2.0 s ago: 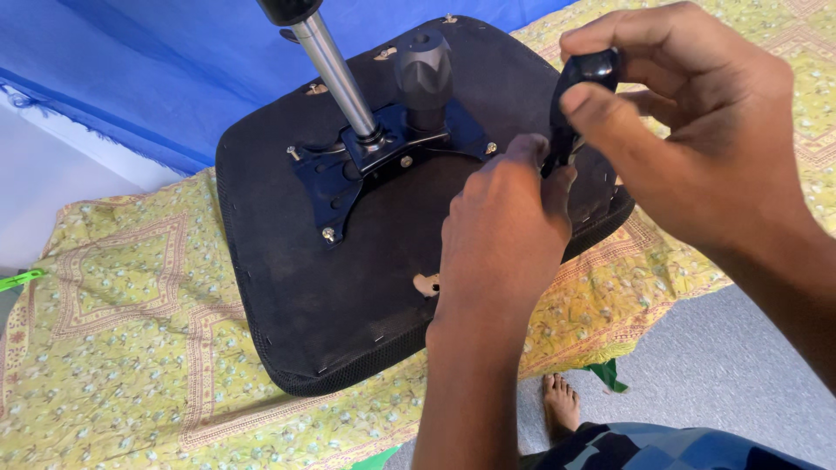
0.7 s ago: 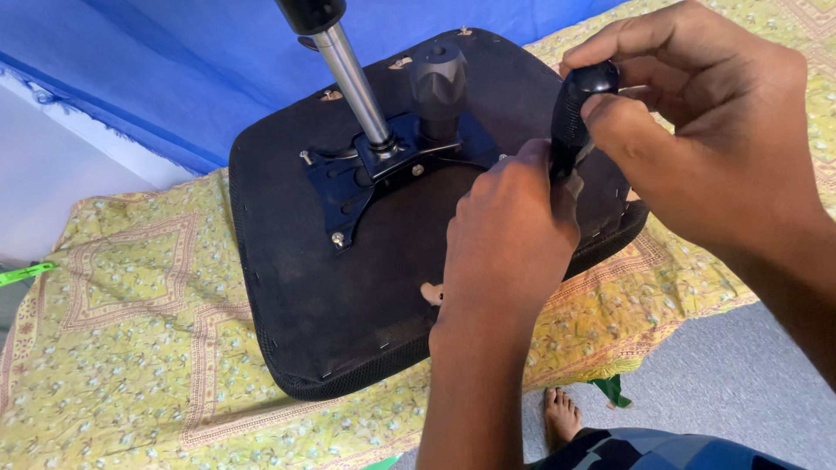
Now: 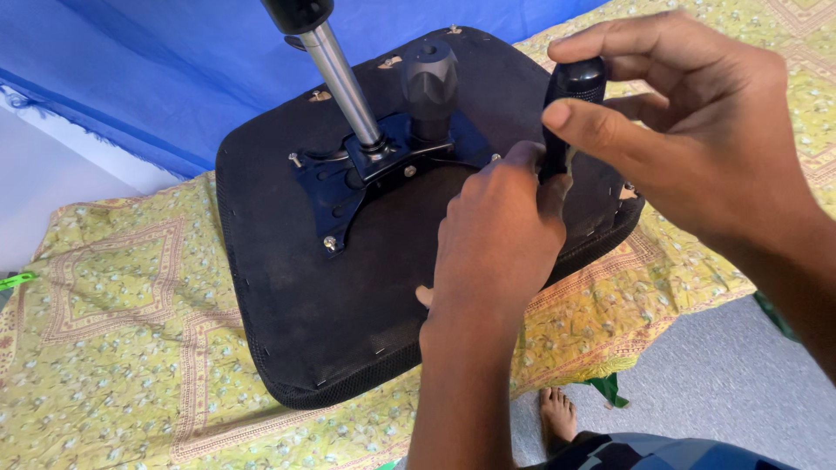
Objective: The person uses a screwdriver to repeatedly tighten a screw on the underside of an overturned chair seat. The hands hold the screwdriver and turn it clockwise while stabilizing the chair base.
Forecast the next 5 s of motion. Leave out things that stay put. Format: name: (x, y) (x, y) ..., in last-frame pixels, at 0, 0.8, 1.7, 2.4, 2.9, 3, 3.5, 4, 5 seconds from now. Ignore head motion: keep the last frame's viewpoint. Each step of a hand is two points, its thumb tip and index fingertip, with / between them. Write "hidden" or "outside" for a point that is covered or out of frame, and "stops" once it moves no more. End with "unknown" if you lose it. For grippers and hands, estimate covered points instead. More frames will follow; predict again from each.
left hand: (563, 178)/(541, 175) (568, 178)/(538, 166) (551, 181)/(538, 158) (565, 178)/(544, 160) (558, 174)/(549, 162) (563, 174)/(548, 158) (567, 173)/(542, 167) (569, 172)/(547, 174) (587, 171)/(567, 157)
right hand: (561, 118)/(564, 61) (555, 124)/(554, 82) (561, 116)/(578, 56) (569, 108)/(569, 68) (566, 114)/(574, 49) (562, 112)/(567, 41) (556, 139)/(564, 53) (563, 121)/(560, 54) (568, 99)/(575, 57)

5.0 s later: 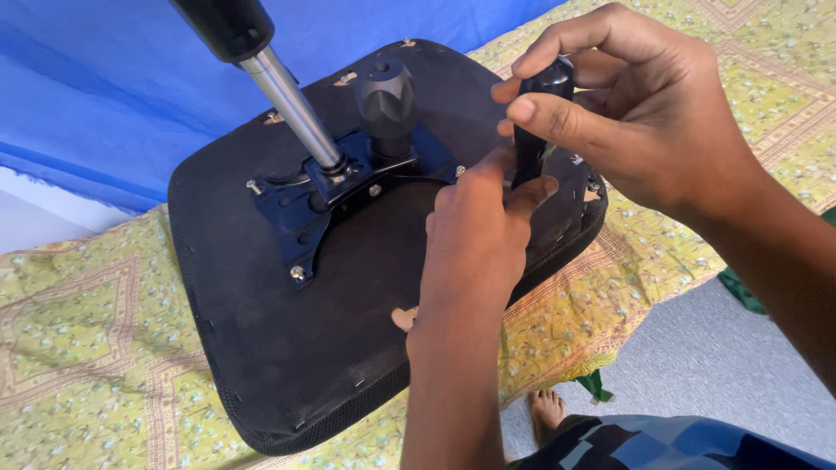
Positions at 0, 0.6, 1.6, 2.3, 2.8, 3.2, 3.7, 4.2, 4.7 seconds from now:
black-handled screwdriver: (532, 144) (548, 154) (519, 152) (515, 159) (524, 157) (527, 159) (530, 163) (528, 166) (522, 159)
left hand: (551, 177)/(530, 164) (506, 249)/(509, 239) (506, 189)/(511, 131) (541, 185)/(516, 166) (549, 189)/(524, 179) (553, 188)/(520, 172) (553, 183)/(525, 170) (534, 199)/(517, 173) (530, 194)/(512, 171)
right hand: (524, 110)/(526, 69) (556, 122)/(540, 86) (541, 149)/(532, 65) (534, 140)/(520, 74) (537, 127)/(522, 88) (525, 135)/(518, 64) (529, 142)/(527, 82) (530, 140)/(530, 80) (541, 137)/(536, 74)

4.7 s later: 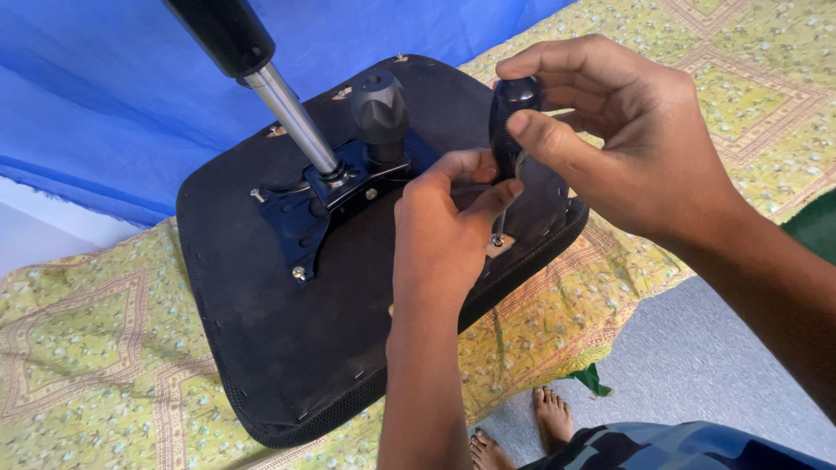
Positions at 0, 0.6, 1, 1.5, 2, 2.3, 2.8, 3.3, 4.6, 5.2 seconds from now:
left hand: (516, 186)/(499, 166) (514, 188)/(499, 164) (509, 194)/(501, 168) (512, 189)/(502, 168) (515, 185)/(496, 172) (514, 183)/(498, 179) (517, 182)/(503, 171) (537, 178)/(495, 179) (524, 186)/(508, 165) (532, 190)/(513, 176)
right hand: (521, 130)/(514, 72) (507, 138)/(504, 84) (525, 133)/(500, 86) (519, 123)/(515, 58) (518, 128)/(509, 76) (513, 130)/(512, 60) (516, 132)/(501, 84) (506, 137)/(494, 91) (516, 118)/(506, 79) (512, 125)/(507, 84)

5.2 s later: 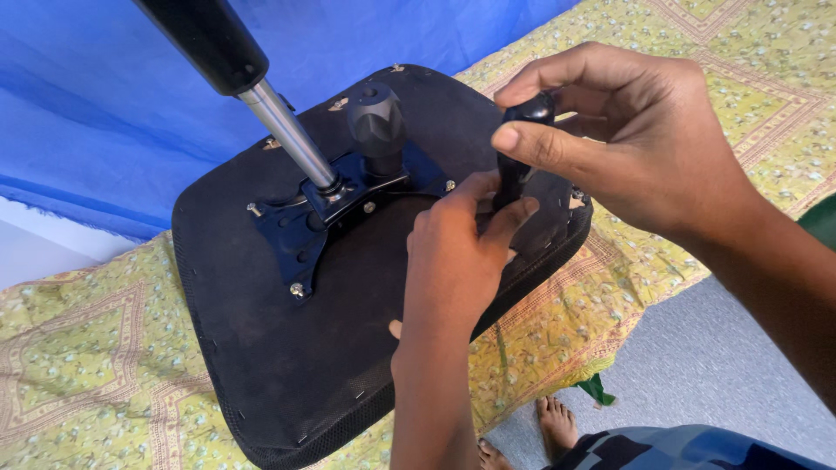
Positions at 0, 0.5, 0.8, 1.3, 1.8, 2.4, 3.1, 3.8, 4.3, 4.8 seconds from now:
black-handled screwdriver: (513, 167) (514, 165) (514, 161) (511, 156) (506, 154) (502, 159) (514, 163) (511, 157) (504, 155) (507, 150)
left hand: (531, 202)/(511, 187) (542, 196)/(519, 194) (538, 195)/(516, 193) (538, 192)/(513, 189) (536, 192)/(509, 187) (537, 195)/(515, 204) (538, 199)/(511, 213) (537, 202)/(506, 191) (524, 204)/(501, 192) (530, 202)/(508, 201)
right hand: (510, 139)/(504, 97) (517, 126)/(492, 96) (504, 143)/(490, 88) (514, 127)/(493, 81) (505, 126)/(487, 62) (487, 133)/(476, 102) (493, 51)/(509, 123) (504, 85)/(495, 111) (501, 68)/(488, 94) (523, 40)/(487, 95)

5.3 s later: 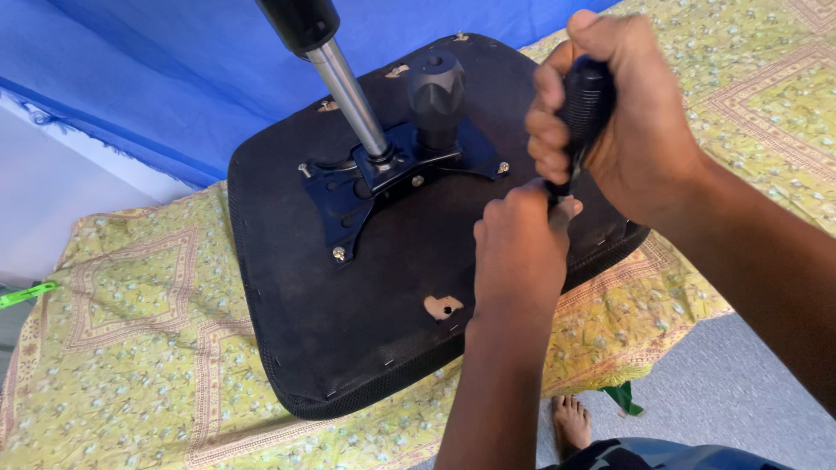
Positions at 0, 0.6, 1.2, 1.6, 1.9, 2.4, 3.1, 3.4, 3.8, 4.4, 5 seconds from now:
black-handled screwdriver: (579, 136) (555, 143) (566, 143) (571, 142) (561, 152) (597, 150) (594, 150) (567, 158) (600, 155) (566, 150) (567, 147)
left hand: (576, 202)/(558, 210) (575, 208)/(560, 213) (577, 213)/(564, 217) (574, 214)/(560, 221) (574, 216)/(558, 223) (574, 218)/(560, 225) (569, 220)/(554, 225) (567, 218)/(554, 224) (568, 219)/(549, 226) (563, 218)/(543, 227) (561, 222)/(539, 224)
right hand: (591, 27)/(563, 104) (551, 57)/(523, 119) (567, 50)/(540, 93) (599, 35)/(556, 98) (563, 72)/(553, 96) (625, 38)/(592, 128) (644, 45)/(586, 128) (581, 82)/(568, 104) (630, 65)/(585, 141) (609, 46)/(551, 111) (618, 42)/(557, 109)

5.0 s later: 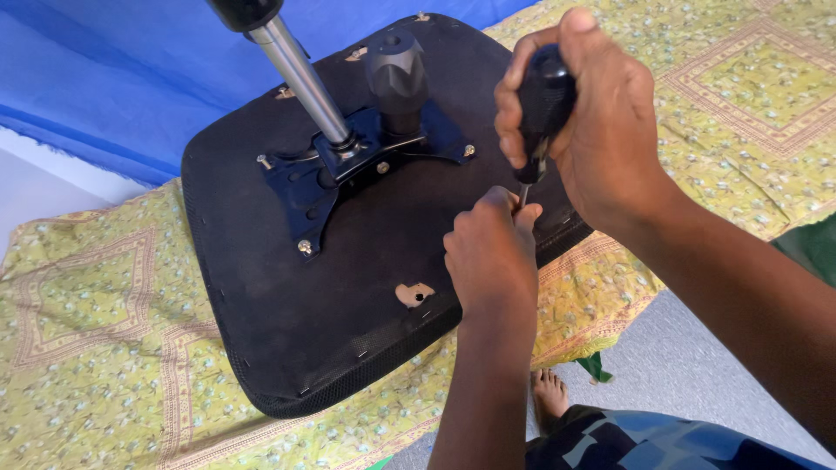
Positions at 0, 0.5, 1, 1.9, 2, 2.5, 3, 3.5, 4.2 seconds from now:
black-handled screwdriver: (539, 131) (525, 135) (564, 125) (553, 125) (546, 127) (580, 123) (548, 133) (561, 130) (554, 130)
right hand: (586, 18)/(528, 91) (521, 52)/(519, 61) (610, 14)/(559, 107) (581, 23)/(552, 69) (570, 26)/(551, 63) (639, 13)/(585, 98) (576, 43)/(553, 72) (591, 29)/(562, 70) (604, 13)/(548, 104)

